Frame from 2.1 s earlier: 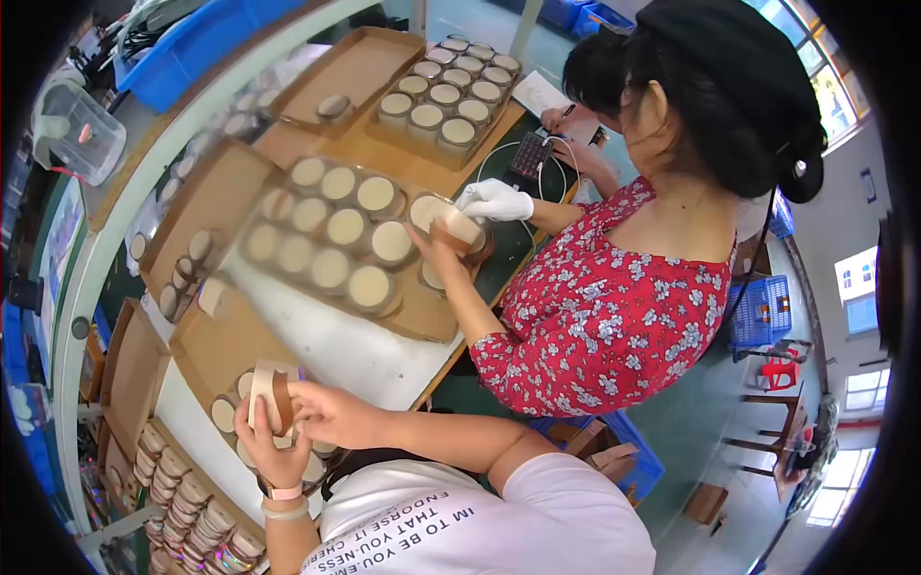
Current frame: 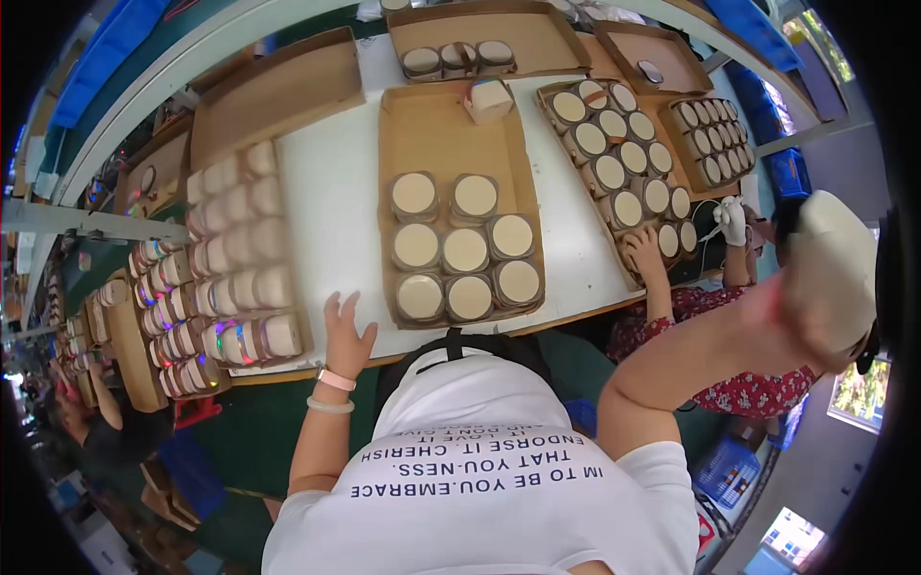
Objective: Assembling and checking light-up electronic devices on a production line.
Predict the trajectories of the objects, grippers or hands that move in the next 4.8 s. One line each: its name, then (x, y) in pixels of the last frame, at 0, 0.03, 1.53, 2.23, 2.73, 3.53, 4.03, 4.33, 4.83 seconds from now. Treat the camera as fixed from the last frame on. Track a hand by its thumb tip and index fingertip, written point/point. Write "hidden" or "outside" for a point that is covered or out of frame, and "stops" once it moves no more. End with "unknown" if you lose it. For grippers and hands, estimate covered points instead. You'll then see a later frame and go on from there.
cream speaker with brown strap: (489, 99) (489, 99) (495, 97) (528, 176) (511, 208) (496, 233) (682, 245) (657, 275) (456, 186)
left hand: (368, 330)/(356, 296) (373, 323)/(360, 290) (491, 121)/(471, 83) (492, 217)/(495, 208) (451, 226)/(504, 207) (498, 284)/(466, 194) (435, 293)/(438, 277) (361, 334)/(353, 319) (292, 348)/(293, 347)
right hand: (833, 323)/(843, 290) (830, 323)/(841, 284) (504, 244)/(488, 212) (566, 184)/(558, 148) (504, 255)/(574, 178) (504, 285)/(552, 231) (639, 298)/(715, 262) (671, 345)/(737, 292) (474, 215)/(480, 158)

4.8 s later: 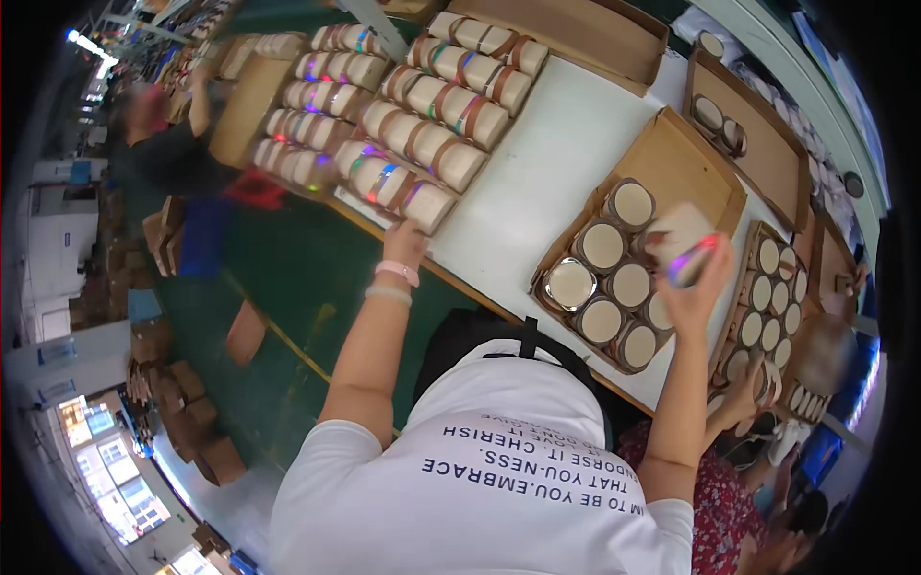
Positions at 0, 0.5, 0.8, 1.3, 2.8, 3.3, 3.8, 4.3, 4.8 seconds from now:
cream speaker with brown strap: (682, 243) (697, 276) (687, 279) stops
cream speaker with brown strap: (427, 206) (426, 207) (436, 198) (436, 199) (780, 424) outside (799, 414) (669, 165) (663, 169)
cream speaker with brown strap: (394, 188) (394, 188) (394, 188) (394, 188) (405, 188) (411, 202) (418, 195) (464, 196) (484, 205)
left hand: (416, 222)/(415, 221) (415, 196)/(417, 202) (408, 178)/(415, 198) (423, 203)/(427, 205) (402, 183)/(425, 195) (407, 206)/(412, 183) (420, 217)/(409, 171) (416, 204)/(437, 183) (434, 203)/(463, 194)
right hand: (673, 275)/(718, 245) (690, 285)/(714, 252) (685, 291)/(696, 249) (673, 284)/(687, 244) (735, 492)/(804, 430) (725, 567)/outside (784, 428)/(817, 447) (653, 163)/(697, 155) (621, 178)/(643, 141)

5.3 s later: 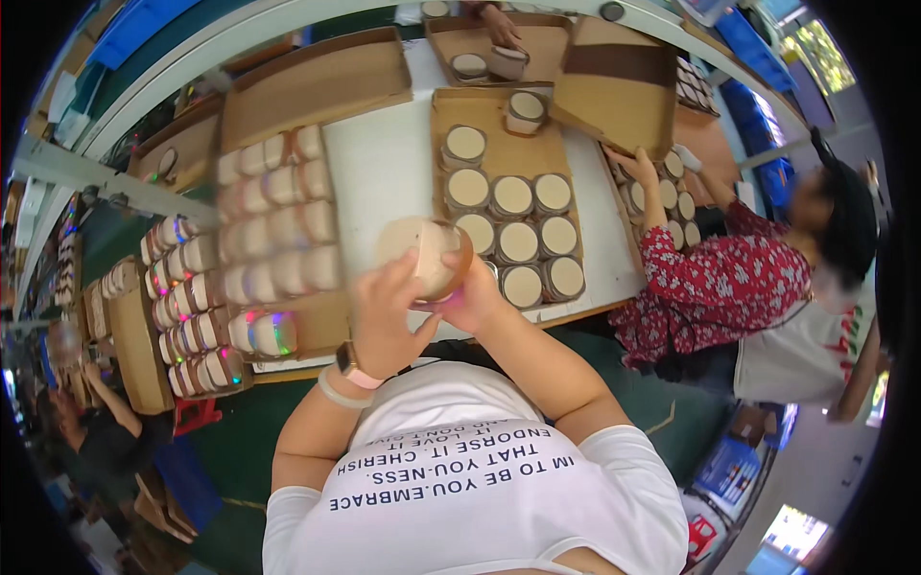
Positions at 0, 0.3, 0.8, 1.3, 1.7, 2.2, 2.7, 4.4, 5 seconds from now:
cream speaker with brown strap: (424, 259) (471, 303) (778, 324) (846, 341) (424, 302) (517, 157) (518, 156) hidden hidden
cream speaker with brown strap: (275, 333) (271, 326) (280, 328) (320, 319) (332, 298) (357, 270) (362, 257) (766, 225) (487, 179)
cream speaker with brown strap: (245, 332) (245, 332) (245, 332) (245, 332) (245, 332) (245, 332) (245, 332) (280, 325) (312, 297)
left hand: (428, 318)/(422, 272) (296, 324)/(254, 309) (293, 343)/(272, 315) (329, 341)/(304, 311) (320, 314)/(304, 283) (319, 294)/(344, 264) (329, 279)/(349, 244) (292, 349)/(282, 323) (292, 322)/(306, 294)
right hand: (448, 261)/(417, 230) (473, 312)/(487, 267) (728, 315)/(821, 361) (823, 386)/(860, 363) (458, 317)/(423, 238) (515, 171)/(526, 126) (439, 212)/(429, 166) (740, 240)/(819, 255) (488, 207)/(502, 141)

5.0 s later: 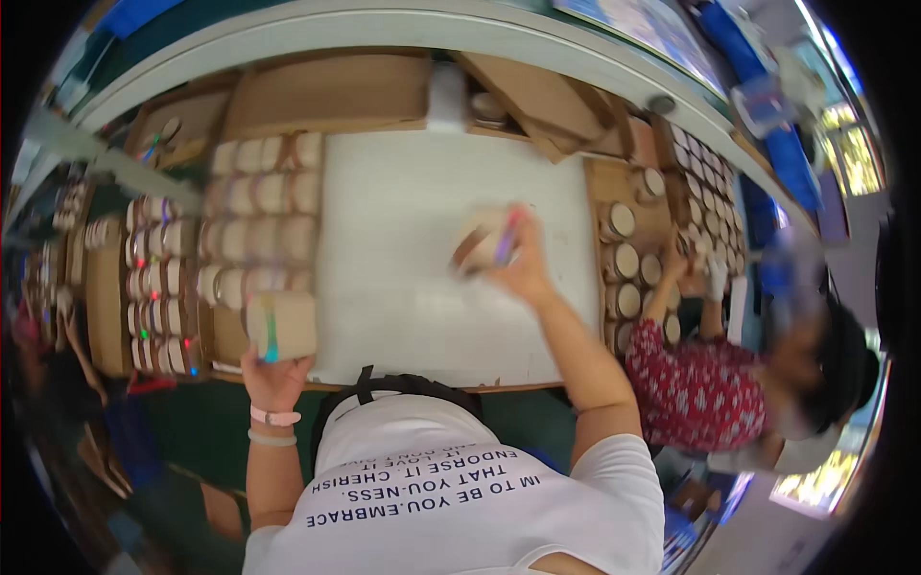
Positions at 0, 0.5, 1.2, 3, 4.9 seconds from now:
cream speaker with brown strap: (486, 241) (570, 151) (406, 329) (381, 361) (381, 361)
cream speaker with brown strap: (281, 325) (279, 336) (252, 357) (758, 560) (427, 369)
cream speaker with brown strap: (233, 286) (233, 286) (233, 286) (226, 284) (445, 388)
shallow cardboard tray: (540, 103) (536, 98) (459, 251) (446, 262) (446, 262)
left hand: (256, 342)/(276, 313) (268, 356)/(288, 322) (249, 364)/(276, 327) (259, 299)/(249, 300) (266, 306)/(239, 285)
right hand: (479, 271)/(513, 207) (565, 145)/(579, 124) (415, 333)/(420, 290) (708, 488)/(736, 484) (498, 378)/(534, 350)

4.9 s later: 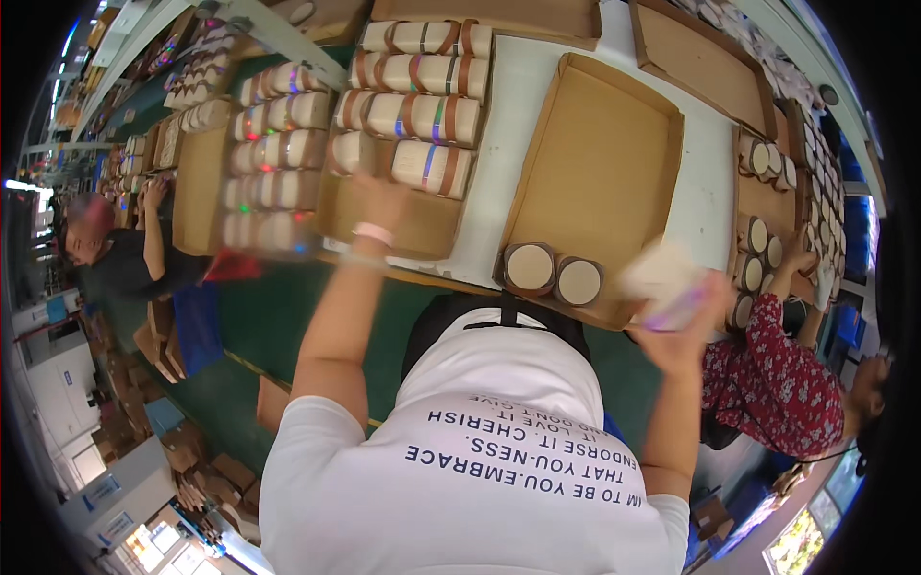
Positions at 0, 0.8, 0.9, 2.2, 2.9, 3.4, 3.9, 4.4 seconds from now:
cream speaker with brown strap: (665, 285) (680, 201) (650, 209) (624, 289) stops
cream speaker with brown strap: (350, 152) (417, 229) (422, 231) (374, 202) (382, 193) stops
left hand: (405, 193)/(378, 167) (424, 239)/(413, 212) (426, 240)/(416, 214) (393, 213)/(371, 198) (405, 212)/(384, 190) (410, 212)/(386, 189) (416, 213)/(389, 192) (417, 212)/(390, 192)
right hand: (663, 302)/(711, 276) (678, 232)/(718, 172) (660, 234)/(694, 175) (629, 310)/(631, 258) (590, 145)/(611, 146) stops

